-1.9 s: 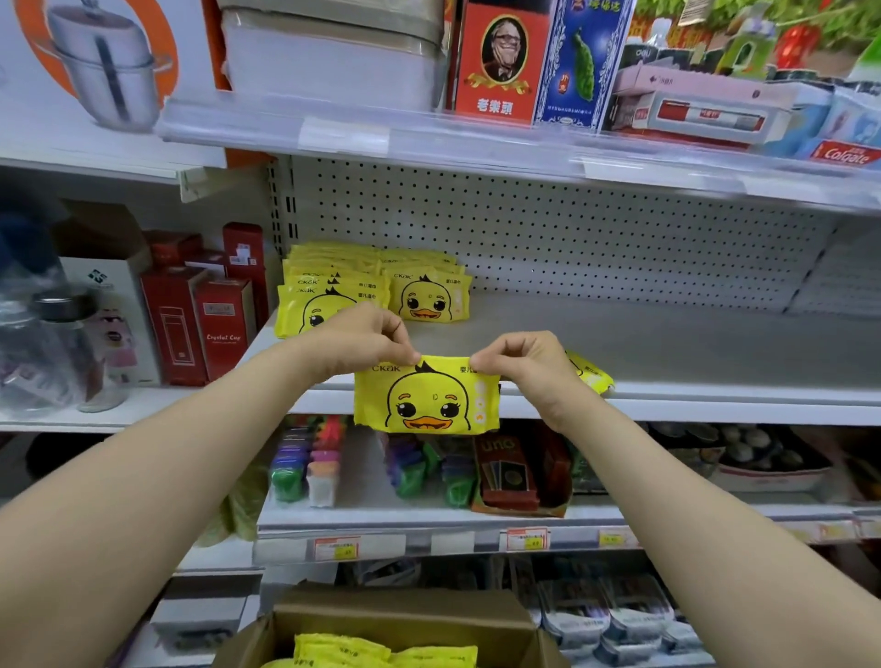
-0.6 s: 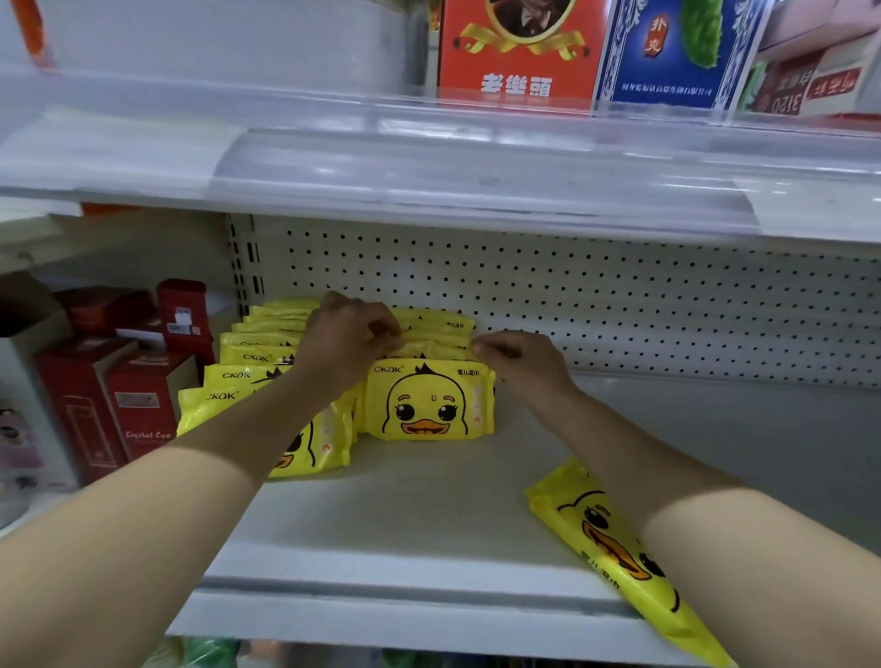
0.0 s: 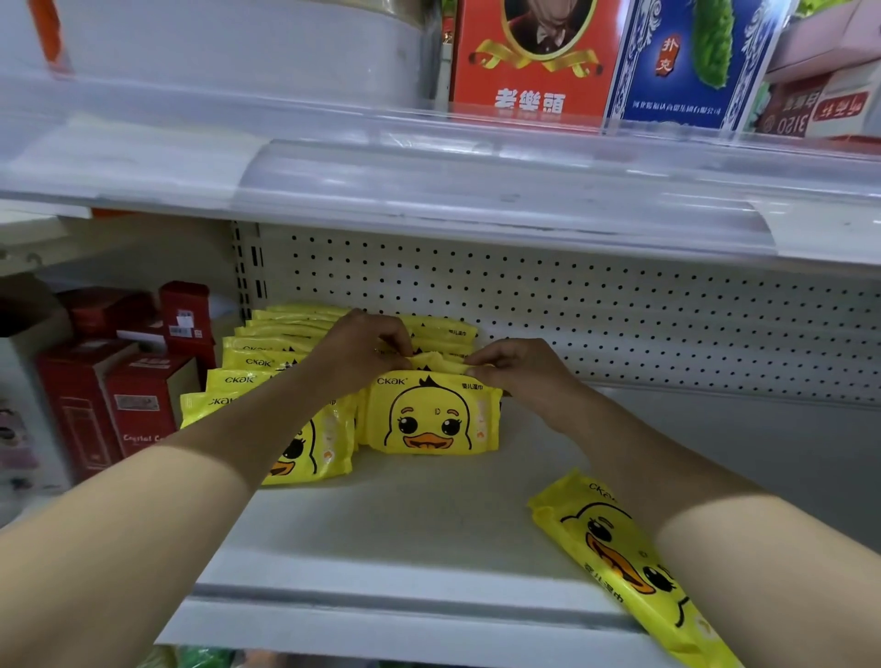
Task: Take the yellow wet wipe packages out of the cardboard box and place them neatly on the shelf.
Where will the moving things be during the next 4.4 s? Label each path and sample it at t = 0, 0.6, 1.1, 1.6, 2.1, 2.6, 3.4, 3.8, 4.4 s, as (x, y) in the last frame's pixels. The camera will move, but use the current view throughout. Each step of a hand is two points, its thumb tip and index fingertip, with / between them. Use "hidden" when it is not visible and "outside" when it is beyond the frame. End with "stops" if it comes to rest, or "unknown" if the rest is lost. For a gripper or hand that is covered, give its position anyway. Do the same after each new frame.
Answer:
yellow duck wet wipe pack: (626, 565) (626, 565) (626, 565) (626, 565) (634, 575) (638, 557) (627, 555) (509, 503) (431, 439)
left hand: (409, 368)/(410, 356) (406, 368)/(404, 359) (406, 360)/(401, 349) (588, 476)/(584, 434) (622, 557)/(611, 454) (578, 508)/(596, 478) (584, 476)/(571, 479) (486, 502)/(480, 444) (419, 428)/(414, 378)
right hand: (469, 376)/(468, 364) (470, 368)/(473, 368) (476, 361)/(475, 351) (621, 423)/(626, 424) (698, 606)/(711, 556) (700, 541)/(711, 528) (676, 494)/(689, 515) (547, 436)/(564, 450) (451, 453)/(476, 372)

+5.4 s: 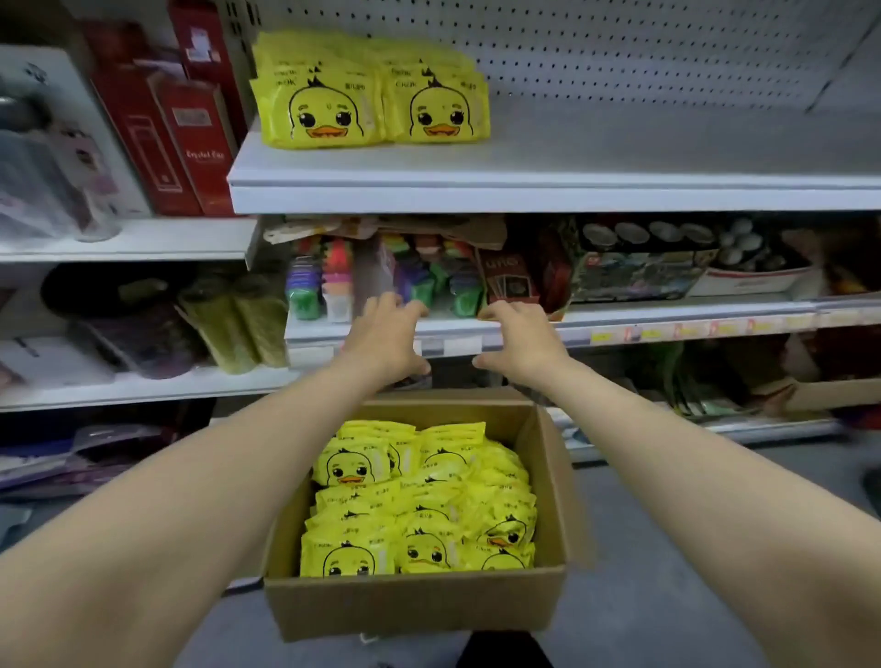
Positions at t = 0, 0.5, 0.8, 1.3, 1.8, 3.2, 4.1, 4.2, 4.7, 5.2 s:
yellow duck wet wipe pack: (504, 528) (504, 528) (504, 528) (497, 518) (501, 520) (500, 485) (552, 406) (554, 407) (565, 426) (599, 359)
yellow duck wet wipe pack: hidden hidden hidden hidden hidden hidden hidden hidden (491, 529) (510, 416)
left hand: (428, 375)/(421, 317) (424, 500)/(410, 459) (479, 521)/(468, 505) (477, 503)/(476, 500) (485, 507)/(489, 505) (477, 459)/(465, 461) (499, 498)/(491, 482) (502, 512)/(498, 491) (478, 535)/(479, 516) (509, 436)/(492, 419)
right hand: (471, 367)/(483, 321) (490, 486)/(497, 463) (501, 521)/(499, 497) (503, 521)/(497, 496) (503, 522)/(498, 501) (510, 458)/(517, 457) (559, 406)/(568, 410) (561, 407)/(570, 412) (574, 428)/(581, 432) (607, 364)/(612, 360)

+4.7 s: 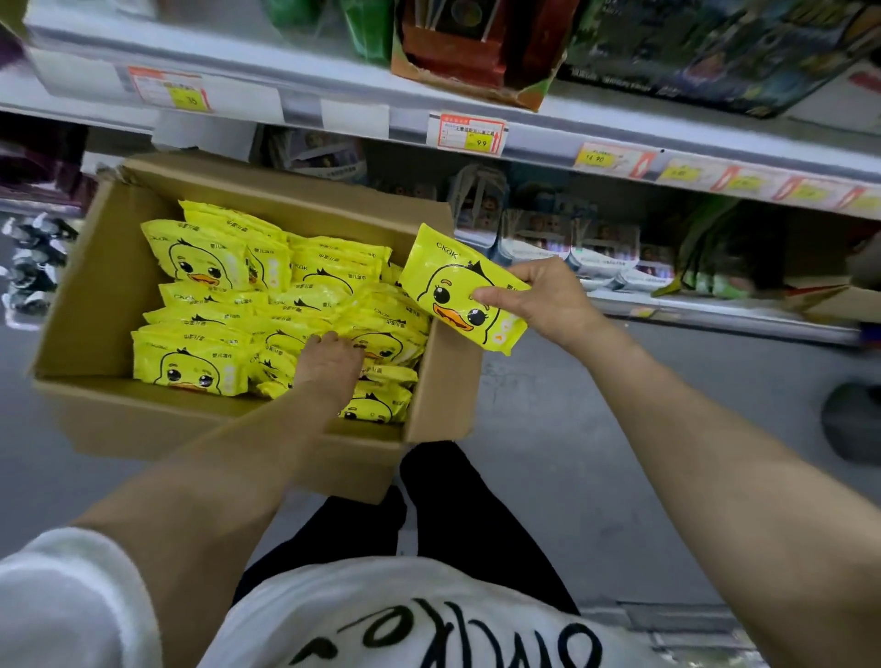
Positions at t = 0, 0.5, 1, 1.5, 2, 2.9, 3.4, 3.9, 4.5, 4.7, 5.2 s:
yellow duck wet wipe pack: (463, 289) (491, 200) hidden hidden outside outside outside outside outside stops
yellow duck wet wipe pack: (361, 372) (321, 266) hidden hidden hidden outside outside outside hidden hidden hidden
left hand: (337, 377)/(351, 355) (301, 301)/(303, 263) outside unknown
right hand: (473, 296)/(485, 302) (505, 220)/(524, 214) unknown

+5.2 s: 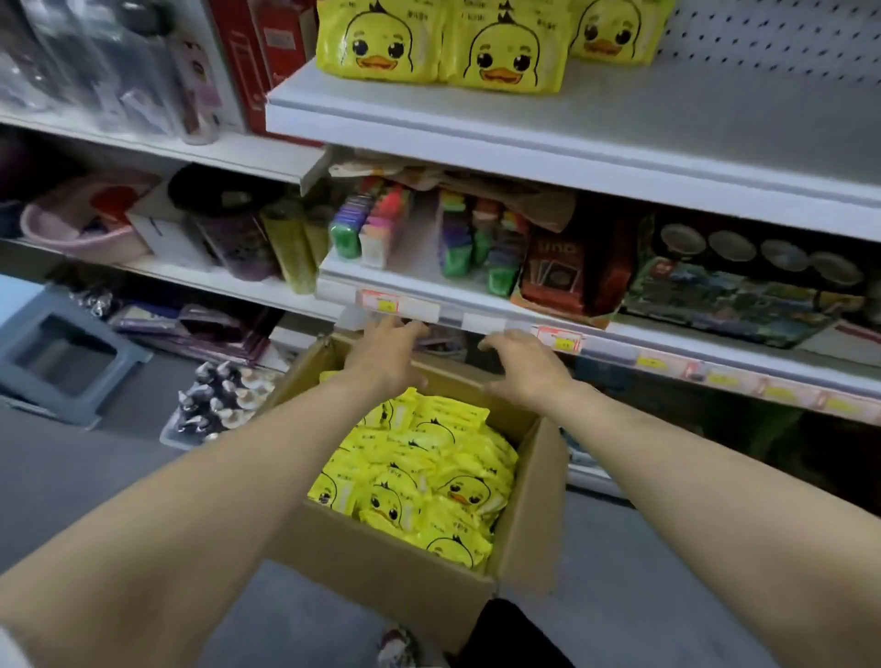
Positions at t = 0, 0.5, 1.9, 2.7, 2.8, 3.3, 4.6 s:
yellow duck wet wipe pack: (390, 501) (390, 501) (376, 477) (406, 334) (433, 298) (570, 135) (672, 96)
yellow duck wet wipe pack: (471, 486) (471, 486) (455, 465) (529, 353) (569, 314) (771, 103) outside
left hand: (426, 383)/(423, 329) (410, 485)/(402, 457) (380, 461)/(366, 441) (414, 351)/(417, 323) (439, 315)/(439, 290) (580, 146)/(576, 120) (656, 57)/(659, 34)
right hand: (480, 390)/(483, 346) (477, 475)/(488, 462) (455, 437)/(462, 435) (520, 368)/(538, 344) (556, 337)/(578, 313) (760, 130)/(790, 104) (729, 91)/(746, 69)

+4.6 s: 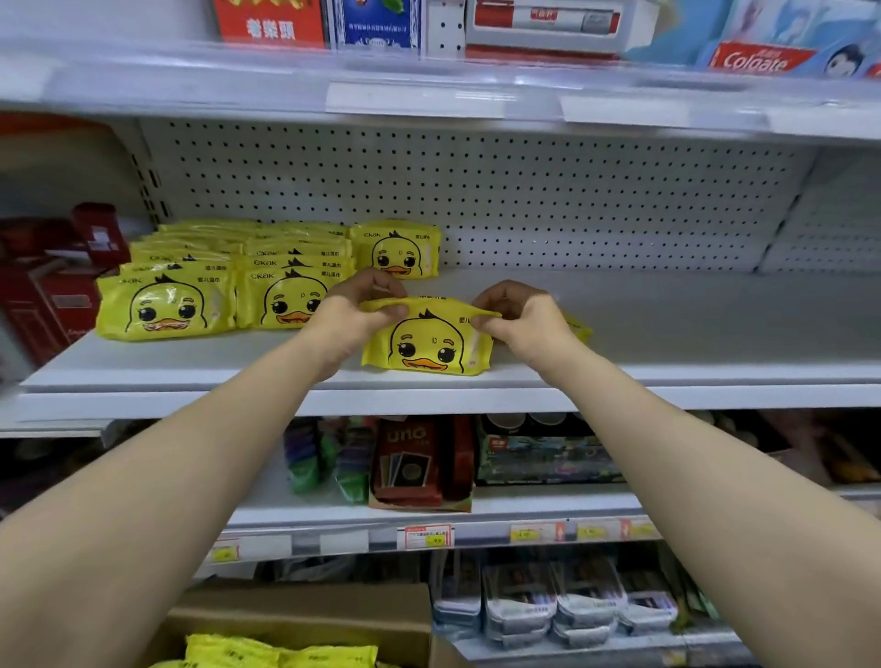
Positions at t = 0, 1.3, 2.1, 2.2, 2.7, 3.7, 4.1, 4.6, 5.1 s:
yellow duck wet wipe pack: (428, 337) (418, 287) (402, 265) (400, 262) (400, 261) (383, 223) hidden hidden hidden
yellow duck wet wipe pack: (578, 331) (578, 331) (531, 327) (529, 329) (509, 323) (406, 274) (413, 254) stops
left hand: (406, 312)/(402, 298) (419, 282)/(414, 264) (404, 260)/(402, 243) (402, 257)/(401, 237) (405, 250)/(396, 223) (369, 249)/(359, 215) (319, 351)/(303, 300) (271, 580)/(268, 506) outside
right hand: (473, 325)/(476, 313) (495, 279)/(499, 264) (511, 322)/(533, 309) (506, 325)/(533, 311) (493, 312)/(503, 289) (408, 272)/(418, 232) (370, 361)/(380, 301) (345, 575)/(345, 507) outside/(368, 658)

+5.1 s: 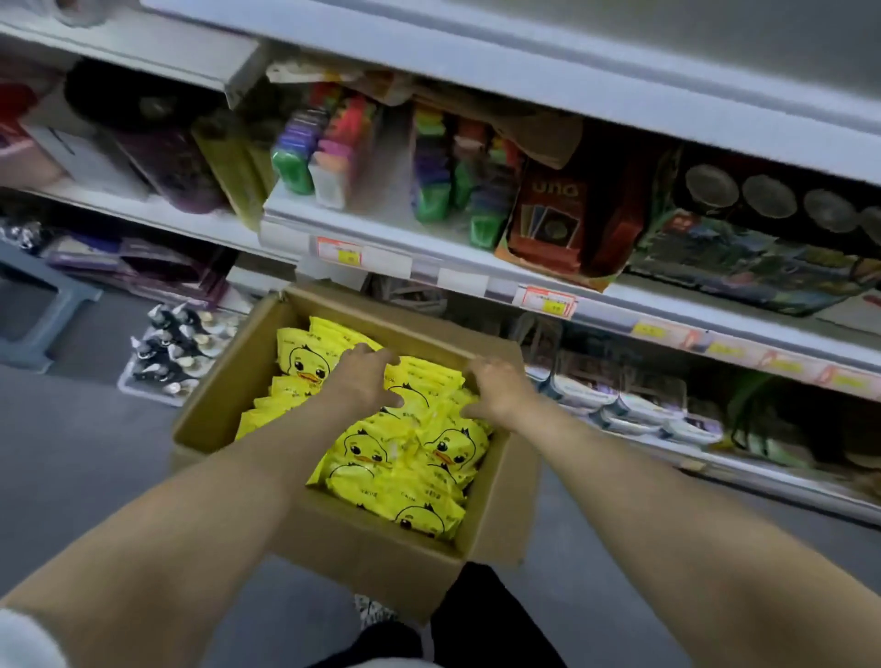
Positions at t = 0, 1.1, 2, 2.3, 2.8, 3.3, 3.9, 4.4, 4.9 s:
yellow duck wet wipe pack: (366, 443) (374, 433) (334, 384) (361, 269) outside outside outside outside outside
yellow duck wet wipe pack: (456, 441) (438, 432) (457, 355) (551, 234) outside outside outside outside outside
left hand: (403, 406)/(393, 364) (373, 430)/(362, 427) (362, 391)/(358, 352) (390, 280)/(395, 238) outside outside outside outside outside
right hand: (457, 415)/(471, 379) (438, 429)/(450, 420) (436, 366)/(460, 345) (536, 258)/(557, 240) outside outside outside outside outside

